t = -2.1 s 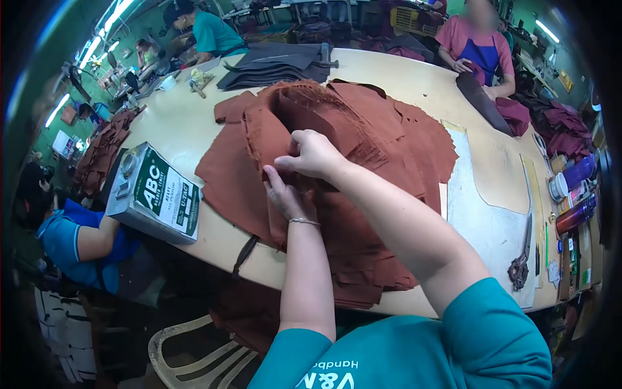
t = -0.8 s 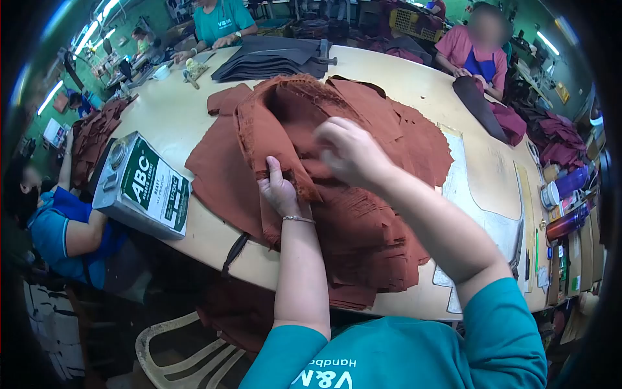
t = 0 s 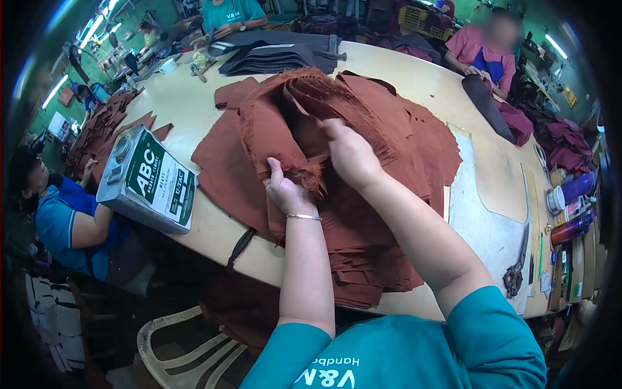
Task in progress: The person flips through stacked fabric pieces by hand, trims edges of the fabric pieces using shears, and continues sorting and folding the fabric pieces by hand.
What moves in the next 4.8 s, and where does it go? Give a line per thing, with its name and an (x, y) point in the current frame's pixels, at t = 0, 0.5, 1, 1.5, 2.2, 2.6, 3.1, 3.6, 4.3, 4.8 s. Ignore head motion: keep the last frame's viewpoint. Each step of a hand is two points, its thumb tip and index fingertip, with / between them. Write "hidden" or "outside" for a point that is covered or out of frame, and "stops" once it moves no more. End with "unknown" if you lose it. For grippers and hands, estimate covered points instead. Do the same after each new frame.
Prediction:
left hand: (269, 158)/(267, 152) (274, 154)/(269, 146) (279, 151)/(278, 145) (262, 161)/(276, 149) (277, 151)/(278, 145) (258, 164)/(266, 154) (264, 160)/(260, 151) (281, 152)/(280, 143) (259, 163)/(272, 152) (272, 155)/(272, 147)
right hand: (328, 146)/(325, 135) (351, 155)/(348, 150) (290, 145)/(300, 144) (317, 161)/(311, 155) (280, 149)/(297, 146) (330, 134)/(336, 133) (374, 183)/(374, 181) (283, 150)/(298, 144) (356, 202)/(349, 202) (275, 150)/(292, 146)

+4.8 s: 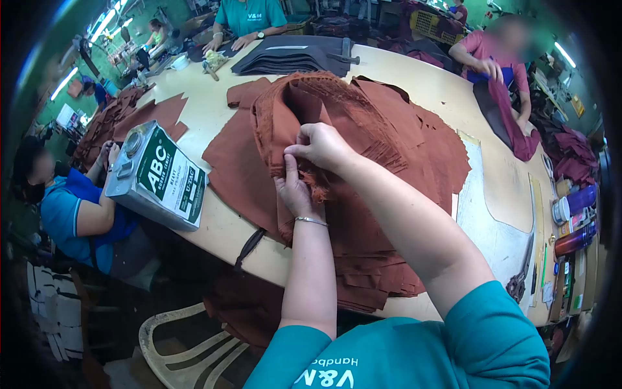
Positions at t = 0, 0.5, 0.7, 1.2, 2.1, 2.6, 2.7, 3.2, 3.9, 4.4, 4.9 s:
left hand: (285, 157)/(286, 149) (266, 166)/(281, 151) (271, 163)/(288, 150) (280, 158)/(279, 153) (271, 164)/(277, 154) (284, 156)/(285, 147) (279, 158)/(281, 148) (264, 169)/(283, 152) (279, 157)/(281, 150) (264, 168)/(281, 149) (273, 163)/(274, 153)
right hand: (289, 153)/(305, 148) (341, 134)/(344, 132) (328, 188)/(320, 184) (289, 149)/(305, 150) (360, 165)/(355, 161) (291, 147)/(300, 141) (296, 143)/(304, 139) (344, 205)/(340, 204) (287, 151)/(297, 149) (325, 157)/(313, 146) (301, 144)/(299, 139)

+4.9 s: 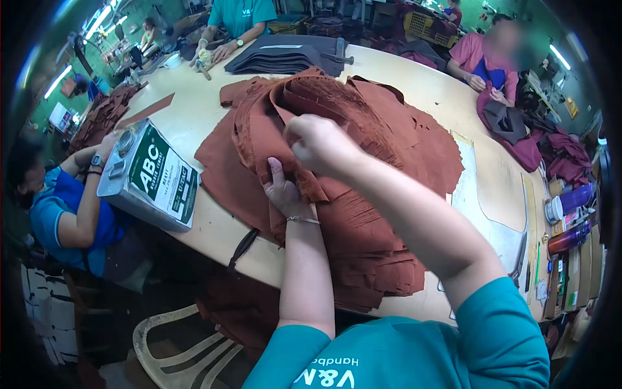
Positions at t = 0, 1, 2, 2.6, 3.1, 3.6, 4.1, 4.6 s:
left hand: (267, 163)/(268, 152) (266, 160)/(270, 154) (254, 167)/(275, 149) (267, 164)/(272, 152) (257, 164)/(270, 151) (254, 170)/(267, 154) (262, 167)/(278, 151) (252, 171)/(265, 158)
right hand: (297, 143)/(294, 138) (293, 136)/(300, 143) (325, 188)/(314, 185) (271, 160)/(279, 147) (290, 136)/(295, 138) (333, 199)/(329, 200) (274, 165)/(290, 156) (321, 143)/(319, 135)

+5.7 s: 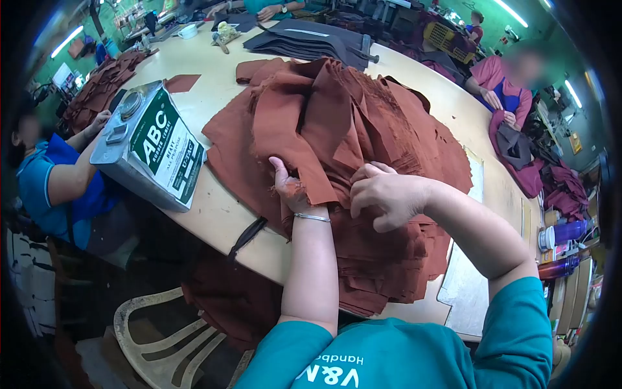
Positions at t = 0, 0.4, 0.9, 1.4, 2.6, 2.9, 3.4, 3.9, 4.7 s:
stack of rust-brown fabric pieces: (317, 119) (327, 115) (330, 114) (333, 114) (337, 116) (346, 124) (356, 126) (367, 131) (355, 131)
large metal shears: (513, 286) (513, 286) (513, 286) (513, 286) (513, 286) (513, 286) (508, 290) (477, 272) (424, 225)
left hand: (271, 159)/(290, 143) (291, 148)/(293, 142) (320, 146)/(289, 134) (324, 144)/(294, 132) (319, 142)/(313, 133) (289, 149)/(302, 140) (289, 149)/(309, 143) (346, 164)/(326, 180) (318, 179)/(320, 181)
right hand: (379, 223)/(362, 215) (323, 173)/(335, 161) (349, 170)/(348, 168) (341, 165)/(347, 161) (382, 320)/(374, 276) (506, 277)/(516, 271) (497, 304)/(499, 305) (461, 291)/(465, 290) (445, 255)/(450, 248)

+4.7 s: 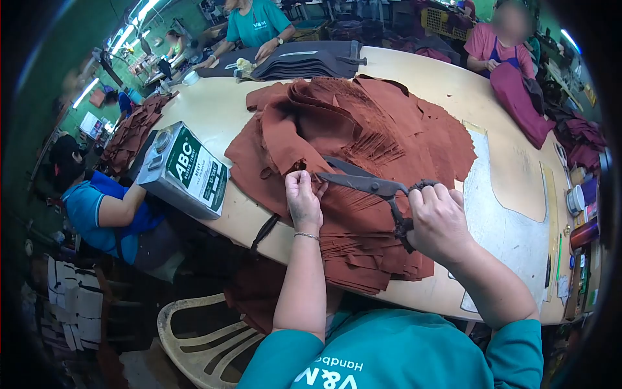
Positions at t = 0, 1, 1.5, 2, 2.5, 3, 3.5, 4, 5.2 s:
stack of rust-brown fabric pieces: (325, 128) (331, 130) (329, 130) (333, 128) (333, 128) (335, 128) (337, 127) (337, 129) (332, 126)
large metal shears: (375, 187) (368, 194) (359, 239) (343, 233) (341, 228) (343, 229) (343, 228) (344, 227) (355, 234)
left hand: (303, 171)/(306, 173) (314, 172)/(315, 176) (300, 181)/(303, 182) (299, 181)/(303, 183) (299, 184)/(303, 184) (299, 184)/(303, 186) (298, 185)/(303, 187) (298, 186)/(302, 184) (296, 192)/(302, 191)
right hand: (420, 217)/(420, 209) (403, 222)/(407, 222) (375, 259)/(372, 278) (344, 250)/(343, 267) (336, 248)/(343, 259) (337, 253)/(349, 260) (339, 247)/(346, 257) (339, 244)/(346, 254) (355, 256)/(363, 266)

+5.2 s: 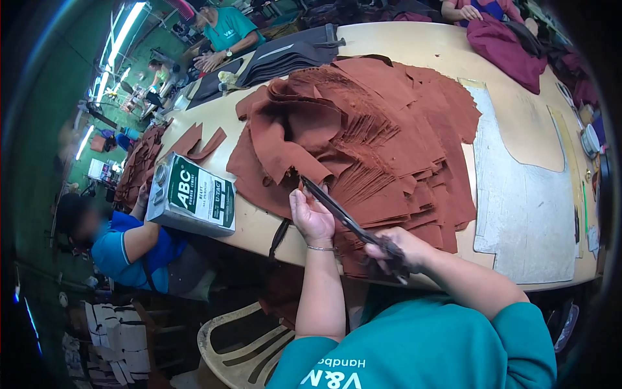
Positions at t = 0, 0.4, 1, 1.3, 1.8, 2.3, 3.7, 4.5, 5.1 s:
stack of rust-brown fabric pieces: (317, 119) (312, 122) (322, 119) (313, 120) (307, 118) (302, 114) (309, 115) (298, 118) (298, 117)
large metal shears: (358, 230) (537, 200) (554, 215) stops
left hand: (296, 195)/(301, 192) (305, 198)/(308, 199) (319, 200)/(317, 199) (312, 195)/(313, 196) (270, 167)/(278, 159) (264, 171)/(281, 147) (272, 169)/(282, 161) (277, 165)/(286, 158) (278, 160)/(285, 154)
right hand: (363, 251)/(375, 259) (532, 221)/(536, 232) (391, 214)/(376, 189) (356, 205)/(350, 200) (533, 338)/(548, 306) (292, 150)/(307, 148) (313, 121)/(308, 128) (315, 143)/(313, 136) (286, 153)/(297, 151)

